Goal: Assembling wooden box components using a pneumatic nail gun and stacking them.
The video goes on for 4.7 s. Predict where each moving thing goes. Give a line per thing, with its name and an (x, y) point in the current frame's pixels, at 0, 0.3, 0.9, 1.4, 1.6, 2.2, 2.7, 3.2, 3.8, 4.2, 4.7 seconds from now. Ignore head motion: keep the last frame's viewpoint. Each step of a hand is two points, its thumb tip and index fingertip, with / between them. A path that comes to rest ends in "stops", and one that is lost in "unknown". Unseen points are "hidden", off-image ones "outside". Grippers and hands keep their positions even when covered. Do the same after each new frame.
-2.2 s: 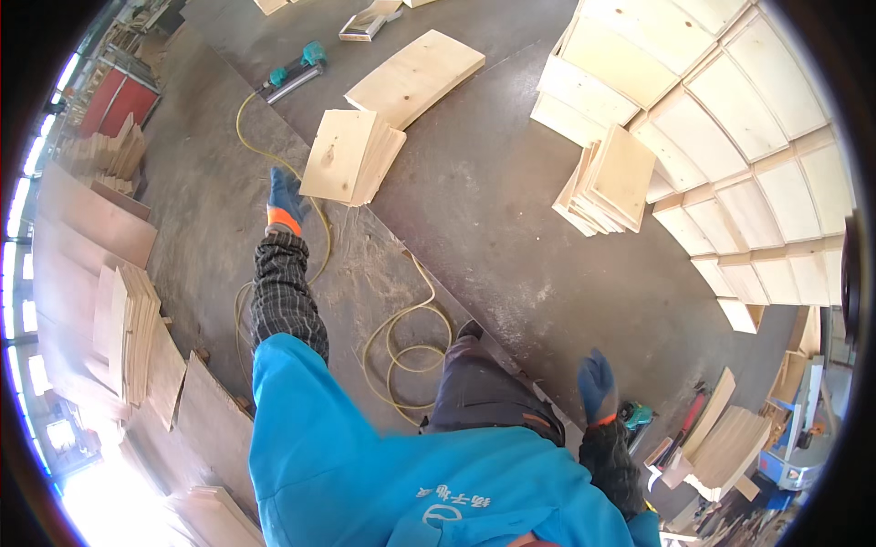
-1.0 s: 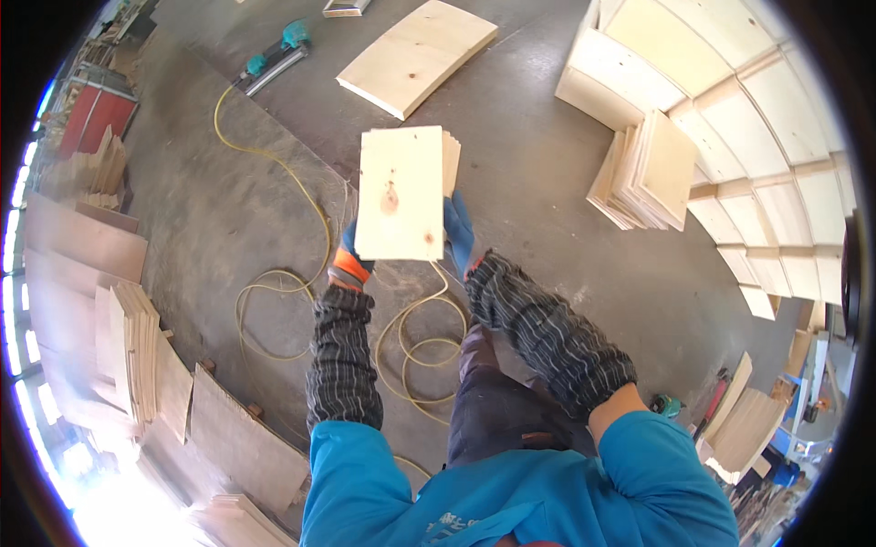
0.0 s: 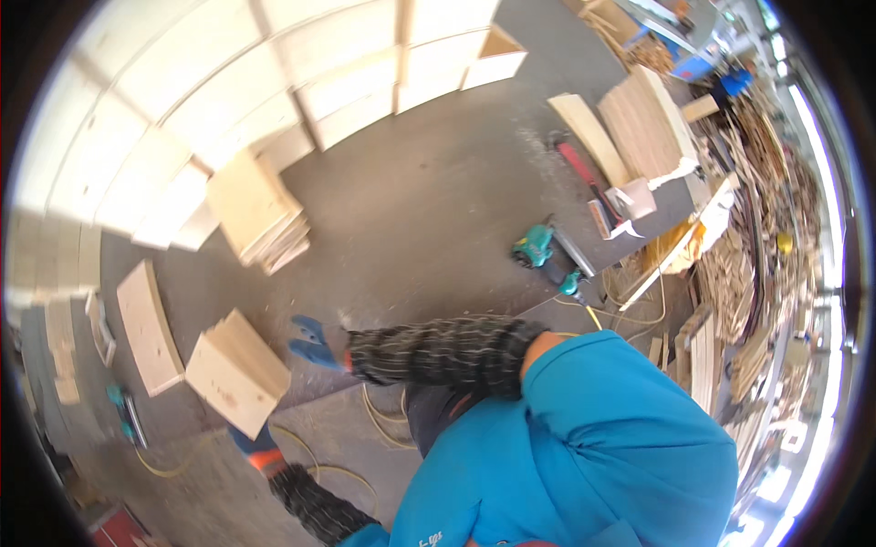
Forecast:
short plywood panel: (230, 386) (230, 386) (230, 386) (228, 400) (212, 396) (327, 359) (355, 349) (387, 340) (379, 310) (382, 325) (382, 342)
long plywood board: (667, 112) (667, 112) (660, 105) (597, 118) (529, 156) (317, 203) (296, 216) (290, 224) (280, 247) (290, 248) (295, 258)
left hand: (244, 441)/(228, 434) (244, 476)/(234, 478) (227, 412)/(205, 431) (244, 403)/(204, 411) (243, 404)/(193, 423) (347, 364)/(330, 349) (357, 343)/(379, 315) (377, 340)/(350, 318) (390, 303)/(376, 299) (395, 310)/(382, 305) (393, 325)/(384, 316)
right hand: (279, 365)/(283, 332) (577, 163)/(594, 142) (667, 142)/(684, 136) (656, 179)/(608, 177) (621, 212)/(568, 221) (411, 230)/(399, 218) (374, 248)/(377, 224) (357, 256)/(367, 224) (350, 298)/(356, 225) (364, 311)/(372, 242) (369, 321)/(377, 247)

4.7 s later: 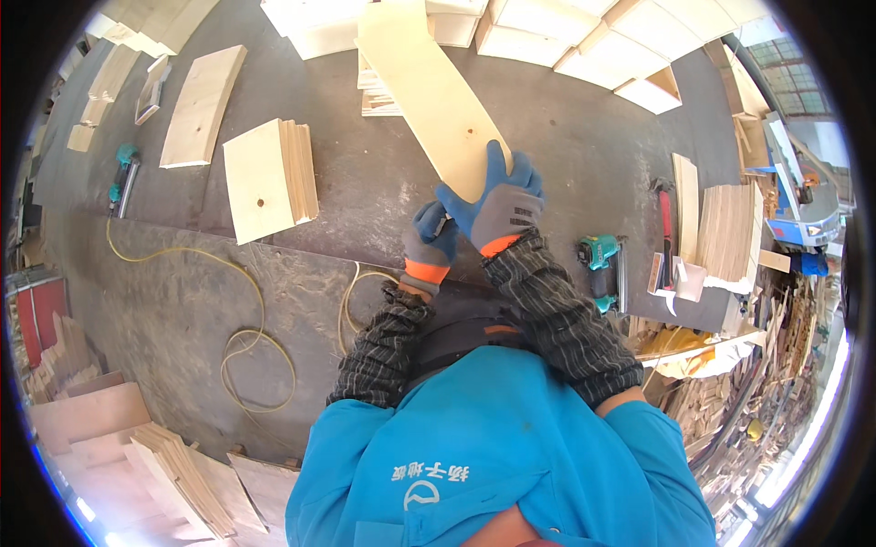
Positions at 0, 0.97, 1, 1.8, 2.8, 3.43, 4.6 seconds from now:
short plywood panel: (445, 223) (460, 202) (461, 202) (468, 207) (465, 207) (463, 209) hidden
left hand: (458, 220)/(457, 207) (437, 210)/(432, 190) (436, 209)/(432, 189) (440, 214)/(415, 190) (438, 215)/(430, 198) (458, 219)/(439, 193) (477, 204)/(476, 193)
right hand: (449, 198)/(500, 144) (496, 196)/(492, 166) (496, 195)/(492, 166) (505, 195)/(491, 176) (505, 200)/(491, 177) (499, 196)/(492, 186) (602, 275)/(617, 256)

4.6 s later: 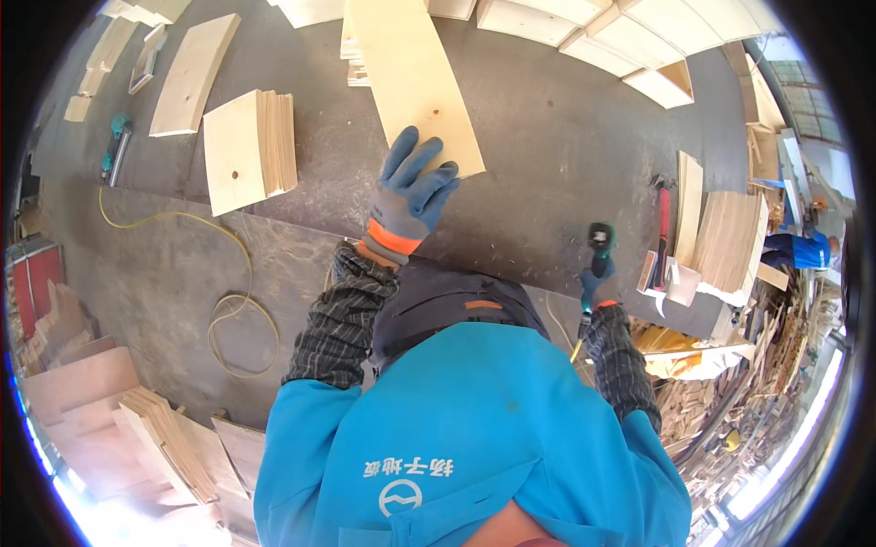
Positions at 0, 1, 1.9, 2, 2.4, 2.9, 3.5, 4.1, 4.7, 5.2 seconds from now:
teal pneumatic nail gun: (600, 260) (550, 203) (585, 214) (587, 215) (531, 213) (486, 210) (502, 212) (518, 204) (529, 205) (617, 231)
left hand: (454, 182)/(451, 171) (461, 184)/(459, 173) (458, 186)/(455, 172) (455, 193)/(454, 170) (421, 198)/(414, 172) (420, 194)/(414, 177) (421, 194)/(416, 177) (420, 193)/(413, 178) (419, 193)/(412, 176) (394, 150)/(357, 120)
right hand: (589, 265)/(607, 247) (536, 241)/(531, 222) (561, 251)/(559, 243) (568, 251)/(566, 246) (513, 254)/(509, 234) (472, 253)/(473, 237) (486, 252)/(490, 246) (501, 244)/(501, 230) (520, 241)/(518, 226) (601, 253)/(608, 239)

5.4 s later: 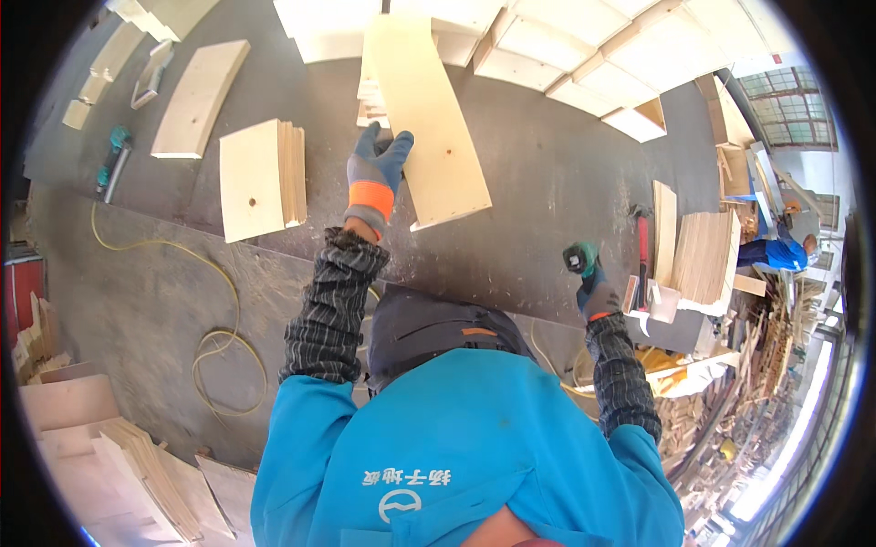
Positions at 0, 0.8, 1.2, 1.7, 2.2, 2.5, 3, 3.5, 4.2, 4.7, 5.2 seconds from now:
short plywood panel: (418, 227) (468, 167) (500, 142) (489, 126) (493, 120) (501, 112) (517, 98) (519, 92) (502, 82) hidden hidden
short plywood panel: (250, 181) (250, 181) (250, 181) (238, 181) (320, 214) (376, 217) (456, 229) (477, 262) (477, 233) (511, 232) (516, 228)
long plywood board: (427, 120) (554, 255) (562, 204) (548, 190) (549, 181) (551, 178) (547, 162) (539, 158) (522, 143) (524, 147) (528, 151)
teal pneumatic nail gun: (583, 271) (611, 270) stops
left hand: (411, 133)/(385, 126) (552, 219)/(546, 203) (285, 153)/(221, 142) (241, 177)/(220, 180) (298, 188)/(370, 151) (366, 189)/(425, 171) (408, 210)/(476, 205) (471, 255)/(476, 232) (478, 232)/(480, 219) (485, 235)/(477, 214) (484, 225)/(485, 210)
right hand: (588, 282)/(592, 265) (616, 273)/(602, 259) (614, 276)/(605, 255) (587, 265)/(578, 248) (588, 261)/(576, 242) (584, 254)/(573, 237) (575, 229)/(561, 205) (553, 230)/(544, 208) (528, 217)/(548, 193) (546, 240)/(552, 210) (548, 232)/(544, 208)

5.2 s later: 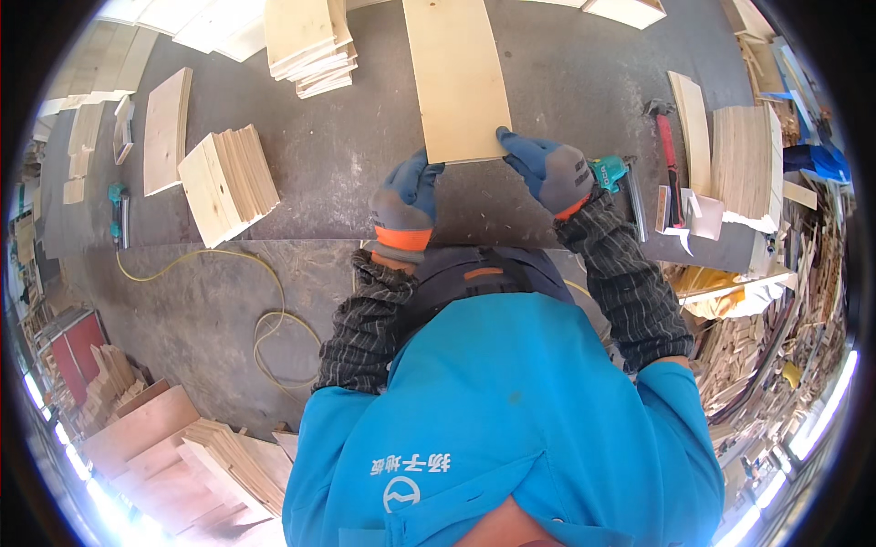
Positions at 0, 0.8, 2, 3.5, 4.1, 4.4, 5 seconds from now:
teal pneumatic nail gun: (616, 187) (616, 187) (609, 186) (578, 186) (517, 187) (492, 184) (485, 184)
left hand: (437, 166)/(434, 149) (437, 169)/(435, 153) (474, 166)/(459, 137) (483, 164)/(468, 134) (455, 167)/(458, 136) stops
right hand: (516, 156)/(504, 129) (519, 162)/(503, 134) (596, 209)/(627, 181) (568, 231)/(562, 201) (517, 235)/(518, 229) (492, 233)/(497, 228) (484, 233)/(490, 225)

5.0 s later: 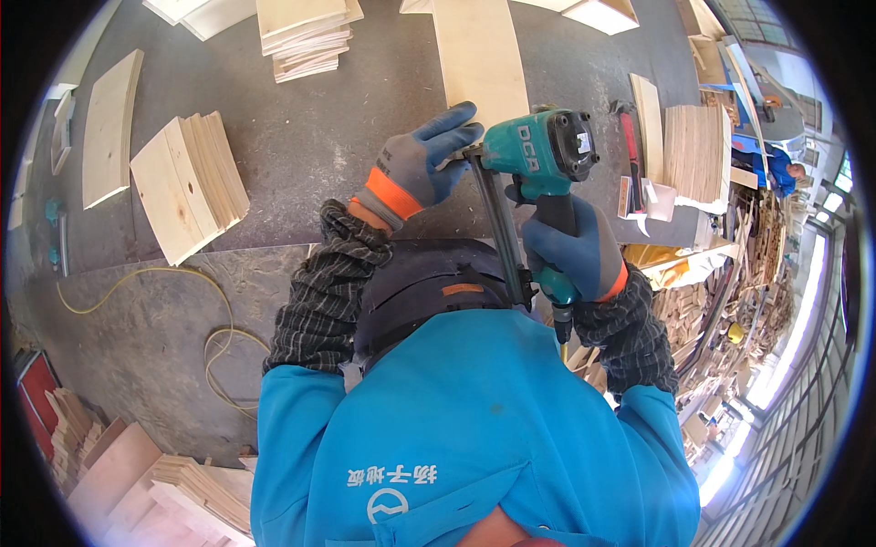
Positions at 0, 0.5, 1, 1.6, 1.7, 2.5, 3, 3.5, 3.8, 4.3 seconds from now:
short plywood panel: (416, 7) (416, 7) (416, 7) (416, 7) (416, 7) outside outside outside (443, 4) (434, 5)
short plywood panel: hidden hidden hidden hidden hidden (475, 158) (468, 159) (512, 186) (472, 185) (470, 181)
long plywood board: (480, 63) (479, 63) (481, 64) (481, 63) (480, 63) (479, 64) (461, 55) (465, 79) (478, 101) (476, 107)
teal pneumatic nail gun: (535, 182) (547, 187) (559, 189) (579, 191) (577, 191) (620, 191) (580, 180) (597, 192) stops
left hand: (464, 159)/(483, 128) (467, 161)/(480, 131) (468, 160)/(478, 130) (466, 160)/(478, 128) (468, 158)/(478, 128) (462, 164)/(469, 126) (442, 103)/(432, 89) (464, 170)/(465, 137) (425, 198)/(402, 168) (464, 196)/(450, 160)
right hand: (531, 229)/(524, 221) (538, 230)/(527, 209) (553, 228)/(539, 207) (579, 225)/(560, 199) (575, 224)/(557, 197) (609, 213)/(604, 197) (581, 204)/(597, 178) (579, 204)/(582, 180) (515, 193)/(511, 178) (644, 163)/(669, 163)

